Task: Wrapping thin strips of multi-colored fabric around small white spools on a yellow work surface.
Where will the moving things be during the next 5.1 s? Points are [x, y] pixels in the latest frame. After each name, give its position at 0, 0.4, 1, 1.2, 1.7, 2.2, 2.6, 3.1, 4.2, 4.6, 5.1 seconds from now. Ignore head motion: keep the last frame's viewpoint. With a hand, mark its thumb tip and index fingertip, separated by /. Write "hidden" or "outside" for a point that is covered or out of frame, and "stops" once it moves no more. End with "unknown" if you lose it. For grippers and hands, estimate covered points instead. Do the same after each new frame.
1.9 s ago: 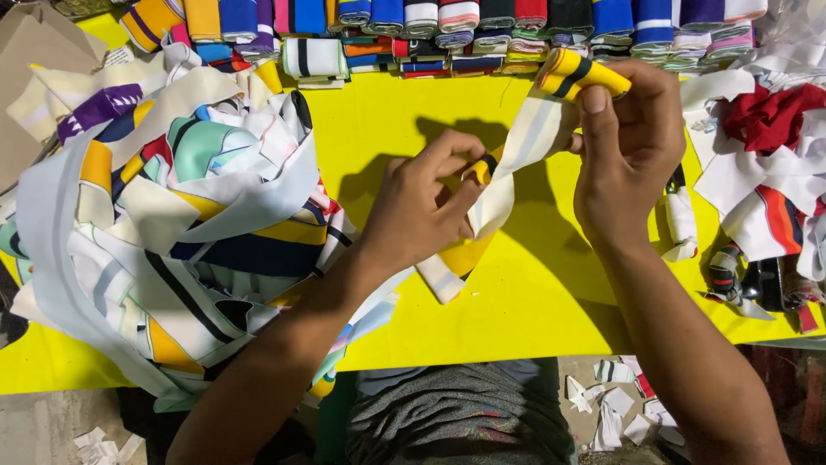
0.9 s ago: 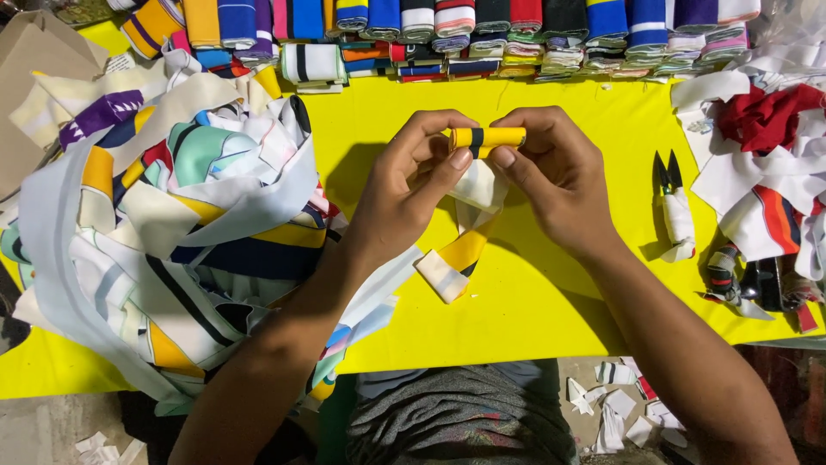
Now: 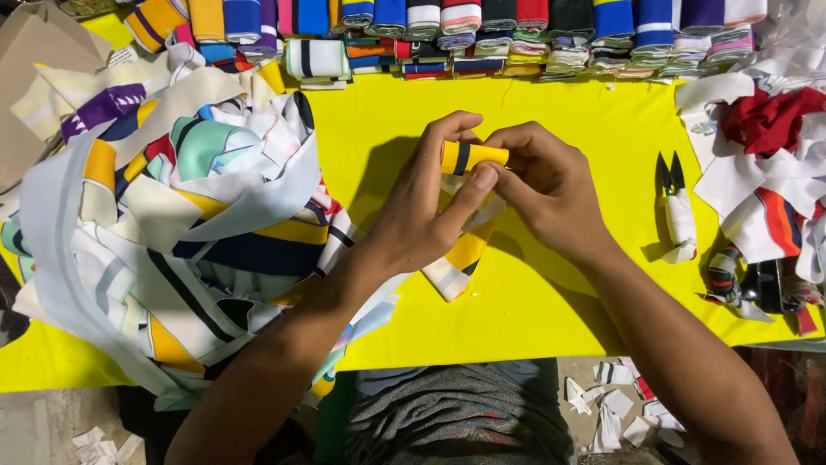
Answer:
yellow fabric strip with dark stripe: [474, 158] [481, 149] [488, 142] [477, 147] [473, 155] [480, 142] [488, 145] [484, 154] [475, 150] [475, 149] [482, 145]
left hand: [487, 177]/[481, 122] [472, 163]/[474, 138] [468, 159]/[477, 120] [465, 157]/[469, 116] [486, 179]/[478, 112] [467, 160]/[471, 134] [469, 169]/[471, 135] [450, 145]/[473, 129] [470, 160]/[473, 144] [468, 160]/[473, 144] [466, 156]/[472, 134]
right hand: [485, 168]/[480, 145] [496, 160]/[491, 138] [504, 156]/[503, 131] [501, 166]/[494, 136] [494, 162]/[489, 138] [501, 154]/[493, 135] [500, 155]/[497, 130] [516, 162]/[499, 136] [494, 156]/[475, 137] [494, 159]/[477, 139] [494, 161]/[494, 132]

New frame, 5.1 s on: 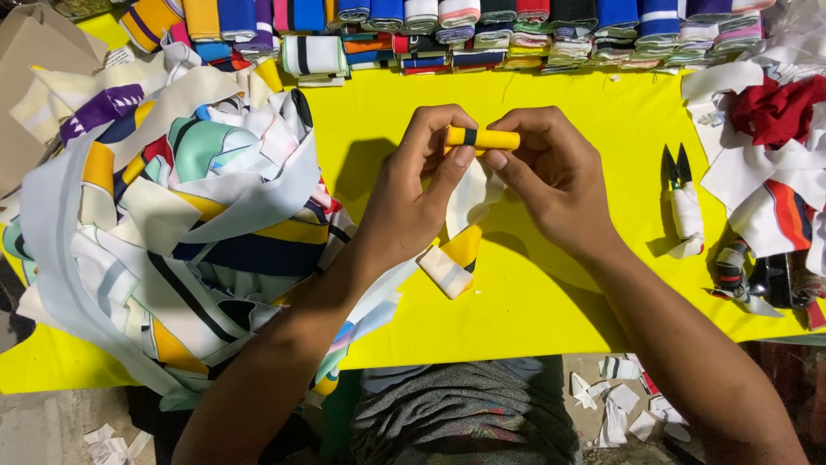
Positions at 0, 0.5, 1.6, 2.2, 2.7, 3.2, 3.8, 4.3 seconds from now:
yellow fabric strip with dark stripe: [481, 139] [477, 153] [485, 145] [486, 139] [485, 143] [474, 148] [480, 138] [539, 101]
left hand: [464, 151]/[471, 128] [469, 158]/[472, 137] [469, 156]/[468, 137] [474, 162]/[473, 133] [469, 158]/[469, 124] [485, 165]/[471, 114] [465, 156]/[454, 132] [498, 197]/[488, 153]
right hand: [494, 155]/[494, 126] [504, 162]/[494, 133] [498, 157]/[487, 138] [504, 152]/[495, 130] [506, 155]/[497, 130] [492, 161]/[477, 127] [493, 157]/[485, 118] [551, 115]/[558, 80]

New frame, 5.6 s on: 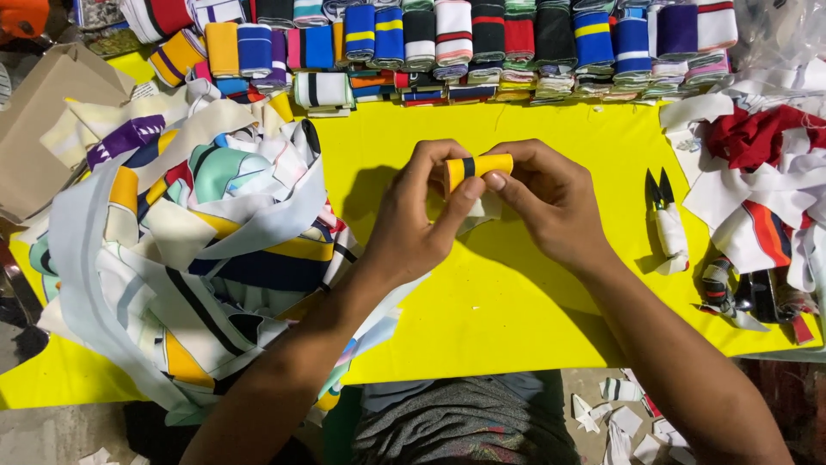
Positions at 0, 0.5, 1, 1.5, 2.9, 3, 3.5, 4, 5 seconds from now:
left hand: [476, 186]/[468, 161] [458, 172]/[468, 150] [467, 181]/[468, 159] [463, 179]/[460, 154] [471, 178]/[471, 155] [471, 180]/[470, 168] [472, 180]/[472, 173] [462, 172]/[467, 156] [465, 179]/[460, 151]
right hand: [495, 178]/[483, 158] [479, 184]/[482, 130] [486, 184]/[475, 163] [492, 176]/[480, 162] [492, 176]/[482, 154] [492, 177]/[482, 154] [494, 175]/[485, 154] [498, 173]/[488, 149] [487, 173]/[475, 145]

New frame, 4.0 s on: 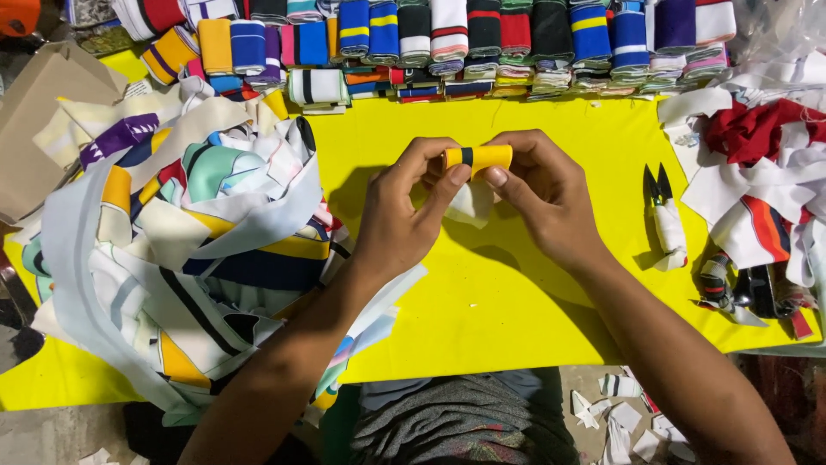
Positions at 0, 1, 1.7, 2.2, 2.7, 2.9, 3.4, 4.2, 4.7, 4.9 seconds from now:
yellow fabric strip with dark stripe: [478, 158] [467, 163] [471, 156] [473, 165] [471, 156] [469, 156] [456, 147] [304, 86] stops
left hand: [459, 170]/[464, 154] [462, 177]/[458, 149] [466, 180]/[462, 154] [452, 173]/[459, 146] [462, 171]/[454, 143] [459, 169]/[459, 152] [446, 153]/[440, 142] [301, 116]/[276, 88] [316, 125]/[301, 80] [318, 127]/[303, 79]
right hand: [496, 171]/[486, 146] [485, 171]/[473, 143] [489, 172]/[481, 144] [494, 177]/[479, 149] [493, 171]/[488, 163] [491, 171]/[490, 151] [486, 158]/[481, 143] [332, 93]/[325, 82] [330, 89]/[317, 78] [339, 91]/[321, 78]

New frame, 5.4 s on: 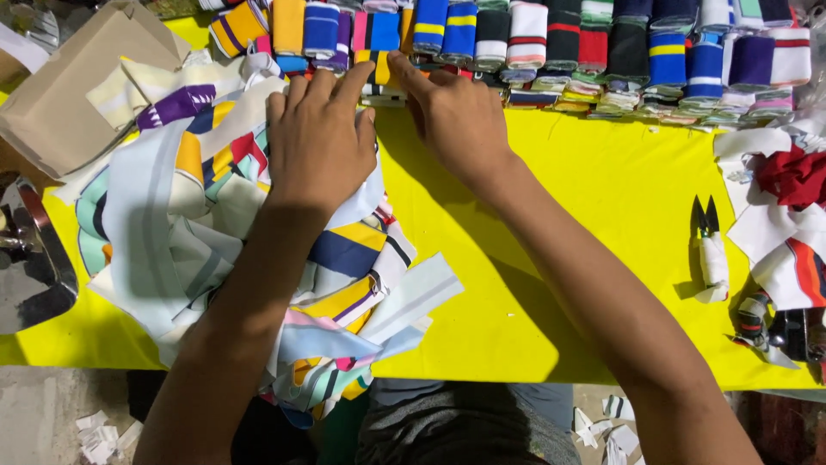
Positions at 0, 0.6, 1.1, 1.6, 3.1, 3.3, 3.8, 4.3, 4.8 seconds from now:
white fabric strip with black stripe: [394, 254] [394, 254] [473, 244] [563, 232] [689, 125] [669, 128] [652, 257] [590, 225] [572, 212]
left hand: [375, 114]/[365, 60] [382, 105]/[386, 74] [439, 208]/[446, 182] [457, 252]/[460, 226] [534, 221]/[528, 204] [543, 225]/[523, 225] [632, 293]/[638, 300] [586, 234]/[572, 146] [567, 198]/[581, 178]
right hand: [407, 93]/[395, 50] [415, 181]/[419, 178] [399, 265]/[417, 251] [595, 207]/[573, 213] outside [771, 153]/[759, 160] [689, 157]/[681, 168] [632, 185]/[622, 193] [582, 171]/[592, 181]

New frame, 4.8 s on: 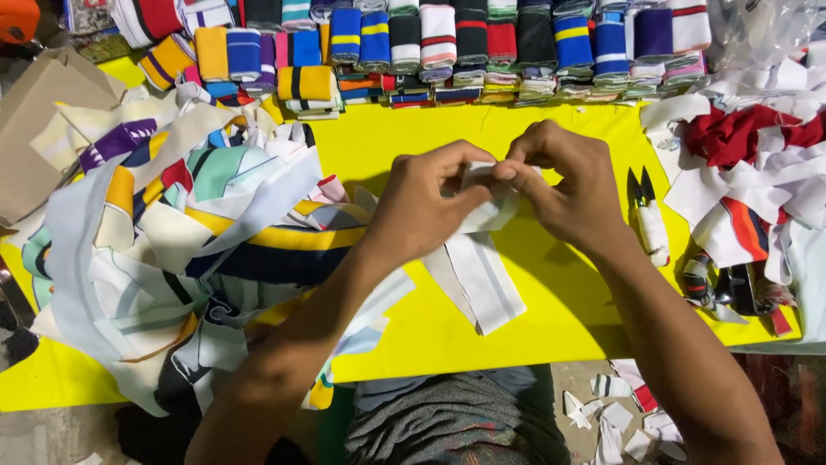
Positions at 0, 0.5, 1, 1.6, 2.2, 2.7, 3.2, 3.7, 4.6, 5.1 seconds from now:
white fabric strip with black stripe: [483, 200] [481, 198] [482, 198] [478, 185] [481, 184] [482, 184] [480, 182] [475, 187] [477, 176] [481, 180]
left hand: [489, 187]/[500, 167] [479, 174]/[484, 181] [476, 178]/[479, 171] [465, 167]/[468, 163] [470, 178]/[472, 163] [457, 178]/[471, 162] [466, 175]/[469, 157] [471, 176]/[470, 162] [467, 174]/[468, 157] [444, 176]/[469, 166]
right hand: [500, 159]/[512, 168] [499, 164]/[497, 170] [504, 158]/[498, 179] [499, 177]/[494, 161] [499, 174]/[494, 158] [510, 173]/[503, 165] [510, 174]/[509, 151] [494, 172]/[487, 160] [495, 178]/[489, 160] [512, 174]/[500, 158]

